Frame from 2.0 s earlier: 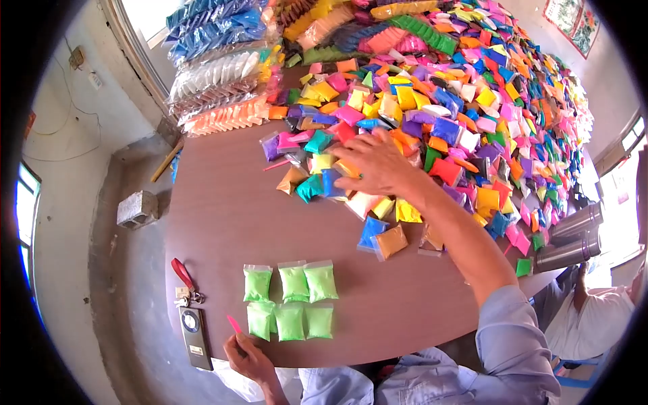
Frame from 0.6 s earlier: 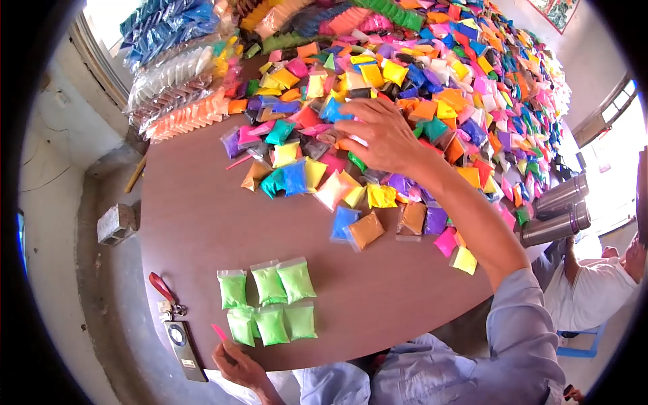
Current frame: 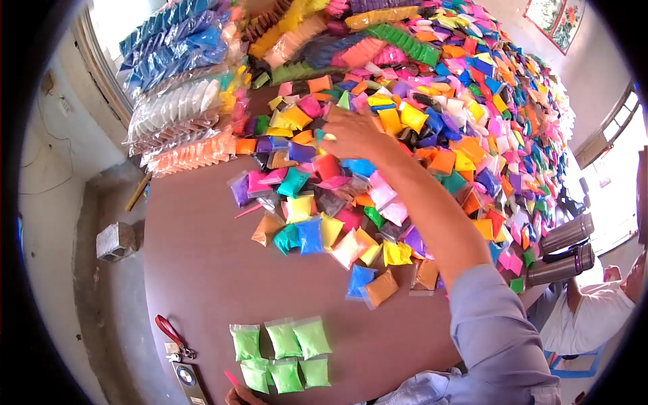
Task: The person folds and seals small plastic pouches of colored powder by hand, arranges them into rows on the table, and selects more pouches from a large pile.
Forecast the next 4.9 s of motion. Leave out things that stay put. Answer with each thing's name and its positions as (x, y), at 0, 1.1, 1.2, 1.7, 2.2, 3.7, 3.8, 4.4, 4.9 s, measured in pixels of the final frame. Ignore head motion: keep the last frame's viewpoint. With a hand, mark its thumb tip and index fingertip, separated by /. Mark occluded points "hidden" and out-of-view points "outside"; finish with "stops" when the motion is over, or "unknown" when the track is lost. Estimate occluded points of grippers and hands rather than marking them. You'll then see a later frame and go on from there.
light green powder pouch: (343, 100) (360, 110) (362, 111) (427, 133) (456, 220) (397, 342) (400, 343) (441, 335) (426, 348)
small pink plastic spatula: (233, 381) (235, 381) (235, 381) (236, 378) (235, 375) (209, 372) (222, 382) (391, 343) (396, 339)

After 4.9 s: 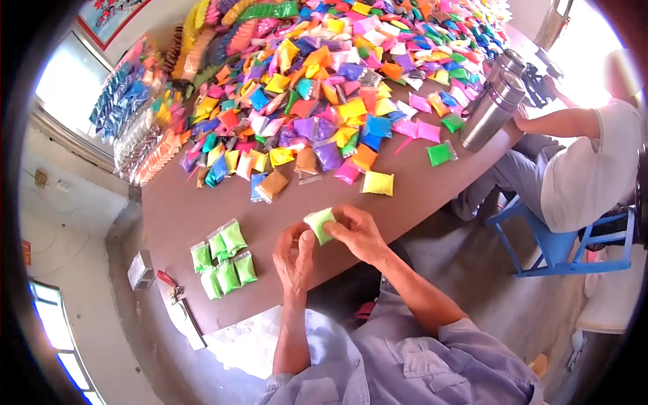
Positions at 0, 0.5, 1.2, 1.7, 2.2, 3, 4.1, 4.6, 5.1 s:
light green powder pouch: (321, 225) (305, 245) (306, 239) (304, 245) (305, 253) (300, 263) (286, 277) (289, 271) (289, 284)
left hand: (307, 232)/(303, 229) (297, 245)/(298, 253) (312, 252)/(311, 260) (302, 251)/(304, 254) (299, 253)/(300, 264) (291, 263)/(293, 263) (287, 285)/(280, 285) (293, 293)/(269, 279) (289, 294)/(280, 285)
right hand: (326, 225)/(322, 215) (308, 239)/(312, 240) (312, 234)/(314, 239) (309, 241)/(315, 243) (308, 245)/(309, 244) (304, 250)/(304, 250) (293, 265)/(292, 260) (297, 262)/(295, 255) (295, 278)/(289, 273)

